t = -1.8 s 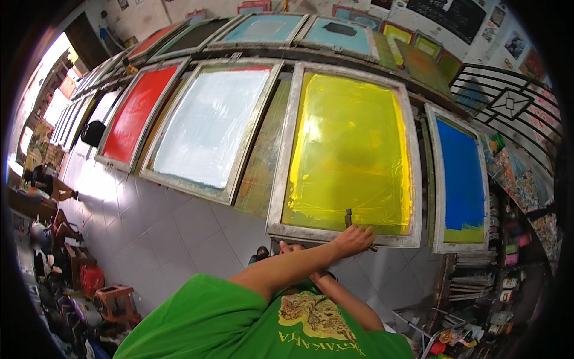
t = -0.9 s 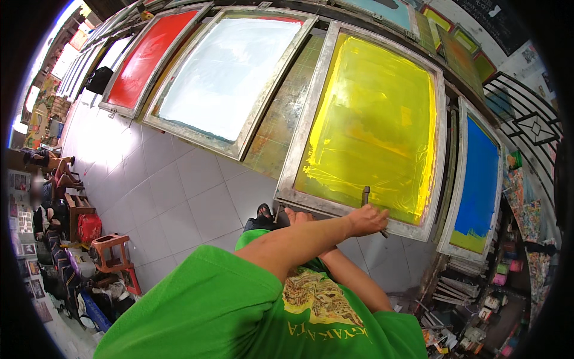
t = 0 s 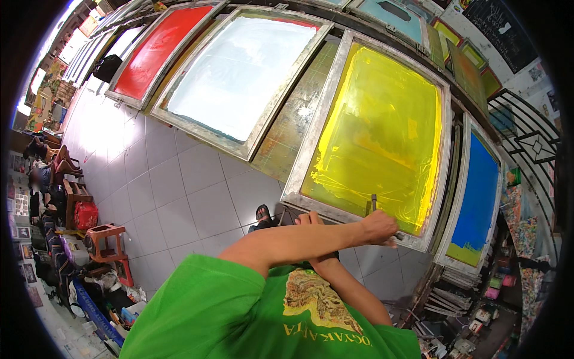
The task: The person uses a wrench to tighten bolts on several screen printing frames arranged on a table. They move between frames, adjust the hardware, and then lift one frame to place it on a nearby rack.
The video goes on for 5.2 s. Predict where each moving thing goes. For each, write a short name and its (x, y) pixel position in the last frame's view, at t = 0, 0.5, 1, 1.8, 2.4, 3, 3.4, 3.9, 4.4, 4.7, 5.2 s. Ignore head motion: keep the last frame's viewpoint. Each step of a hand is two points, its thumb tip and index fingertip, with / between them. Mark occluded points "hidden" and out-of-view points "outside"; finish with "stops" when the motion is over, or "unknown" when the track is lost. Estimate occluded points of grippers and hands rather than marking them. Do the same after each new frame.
dark multi-arm socket wrench: (378, 222) (222, 192) (190, 219) (201, 215) (200, 220) (202, 223) (208, 218) (215, 219) (253, 216) (265, 215) (271, 210)
left hand: (391, 244)/(386, 232) (244, 159)/(234, 188) (191, 184)/(190, 206) (208, 184)/(206, 201) (207, 190)/(205, 207) (211, 194)/(208, 210) (218, 191)/(216, 208) (230, 193)/(236, 208) (277, 205)/(271, 210) (282, 206)/(282, 206) (291, 216)/(289, 212)
right hand: (298, 225)/(301, 223) (262, 215)/(262, 208) (265, 214)/(268, 209) (277, 216)/(282, 211) (288, 220)/(289, 213) (294, 223)/(295, 218) (282, 215)/(282, 211) (279, 223)/(282, 215) (275, 225)/(275, 214) (289, 222)/(289, 213) (268, 222)/(271, 213)

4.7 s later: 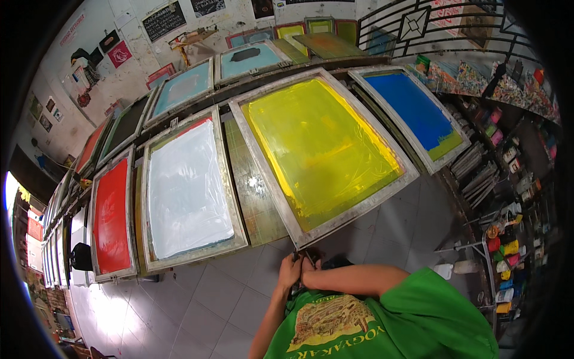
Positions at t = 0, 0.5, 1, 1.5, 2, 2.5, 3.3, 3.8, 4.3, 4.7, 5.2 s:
dark multi-arm socket wrench: (295, 271) (296, 264) (303, 264) (303, 266) (274, 280) (265, 296) (285, 278) (276, 290) (271, 254) (265, 233) (278, 260)
open-end steel spanner: hidden hidden hidden hidden hidden hidden hidden hidden (269, 234) (261, 215) (261, 215)
small dark metal bolt: hidden hidden hidden hidden hidden (317, 257) hidden hidden hidden hidden (274, 209)
left hand: (300, 254)/(300, 256) (312, 254)/(308, 253) (314, 252)/(315, 253) (310, 252)/(314, 260) (271, 262)/(279, 258) (261, 276)/(268, 273) (290, 262)/(296, 258) (283, 271)/(291, 277) (271, 231)/(276, 239) (264, 208)/(261, 214) (276, 233)/(284, 235)
right hand: (317, 262)/(311, 257) (303, 277)/(299, 270) (326, 272)/(332, 264) (337, 240)/(336, 243) (293, 278)/(290, 273) (310, 261)/(307, 250) (340, 245)/(338, 243) (277, 264)/(278, 257) (323, 260)/(323, 263) (322, 262)/(321, 265) (321, 262)/(313, 266)

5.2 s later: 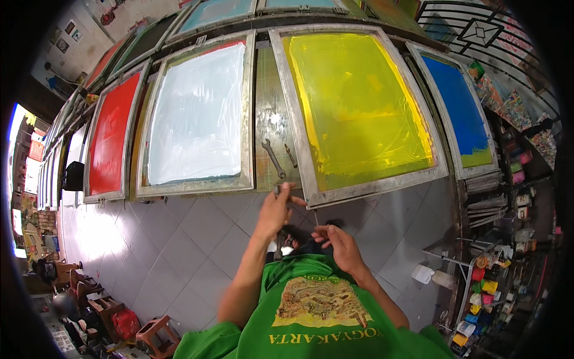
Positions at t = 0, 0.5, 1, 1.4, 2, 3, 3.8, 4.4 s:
dark multi-arm socket wrench: (280, 214) (322, 258) (326, 255) (326, 252) (320, 250) (317, 245) (322, 251) (323, 247)
left hand: (287, 184)/(294, 188) (325, 228)/(320, 236) (318, 242)/(320, 238) (316, 243)/(319, 239) (312, 233)/(315, 242) (370, 198)/(383, 180) (322, 229)/(318, 233) (324, 228)/(324, 236)
right hand: (326, 229)/(316, 231) (323, 250)/(317, 262) (326, 238)/(325, 256) (326, 238)/(327, 257) (317, 233)/(321, 251) (305, 244)/(312, 241) (318, 262)/(320, 251) (325, 243)/(314, 251)

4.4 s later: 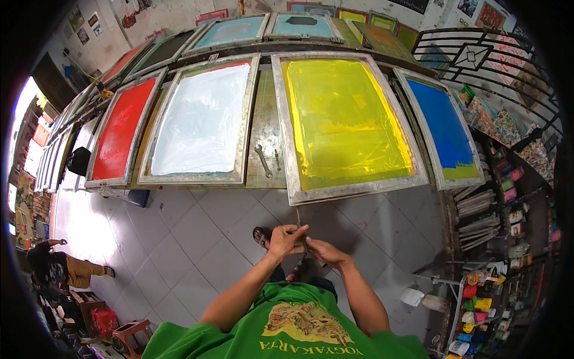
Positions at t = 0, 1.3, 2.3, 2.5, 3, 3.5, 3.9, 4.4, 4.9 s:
dark multi-arm socket wrench: (304, 246) (306, 247) (305, 253) (314, 253) (308, 244) (311, 251) (312, 245) (309, 251) (306, 245)
right hand: (305, 241)/(295, 250) (296, 251)/(312, 243) (297, 254)/(297, 257) (323, 237)/(304, 249) (295, 249)/(307, 244) (320, 236)/(306, 247) (299, 250)/(312, 242) (314, 240)/(306, 246) (297, 247)/(315, 239)

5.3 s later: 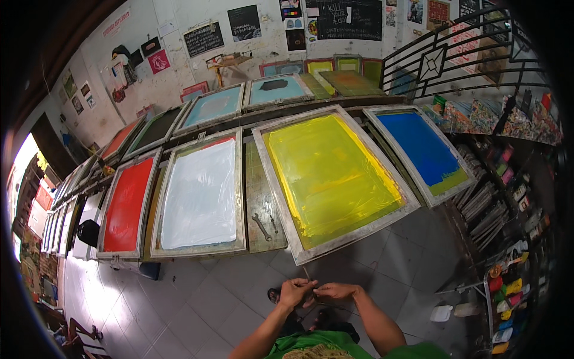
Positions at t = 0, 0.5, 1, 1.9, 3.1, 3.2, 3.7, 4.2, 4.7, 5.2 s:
dark multi-arm socket wrench: (312, 294) (311, 296) (312, 299) (314, 294) (312, 297) (314, 298) (316, 298) (317, 296) (323, 296) (330, 307)
left hand: (316, 282)/(313, 284) (311, 281)/(313, 281) (317, 283)/(312, 284) (314, 281)/(313, 281) (310, 283)/(314, 279) (313, 283)/(314, 281) (315, 284)/(312, 285) (312, 282)/(316, 281) (312, 276)/(314, 278) (305, 277)/(307, 278)
right hand: (315, 291)/(310, 301) (304, 300)/(316, 294) (313, 296)/(307, 298) (311, 297)/(310, 298) (314, 297)/(310, 299) (313, 298)/(312, 298) (313, 298)/(317, 299) (314, 299)/(315, 299) (320, 301)/(326, 296) (326, 308)/(330, 306)

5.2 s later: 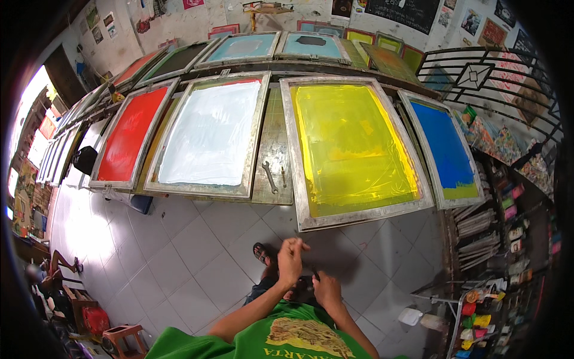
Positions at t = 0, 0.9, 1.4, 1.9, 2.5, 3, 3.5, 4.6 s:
dark multi-arm socket wrench: (317, 279) (355, 281) (428, 208) (425, 194) (466, 194) (489, 201) (485, 200) hidden
yellow-inked screen printing frame: (352, 146) (352, 146) (357, 142) (366, 145) (415, 132) (457, 155) stops
left hand: (302, 241)/(304, 243) (280, 174)/(277, 172) (281, 192)/(279, 199) (284, 189)/(273, 199) (345, 168)/(337, 185) (416, 178)/(411, 192) (424, 164)/(416, 169) (519, 151)/(518, 150)
right hand: (314, 279)/(317, 277) (351, 267)/(353, 273) (423, 199)/(426, 205) (414, 189)/(422, 194) (458, 187)/(461, 193) (485, 195)/(487, 200) (485, 194)/(482, 200) (495, 201)/(494, 207)

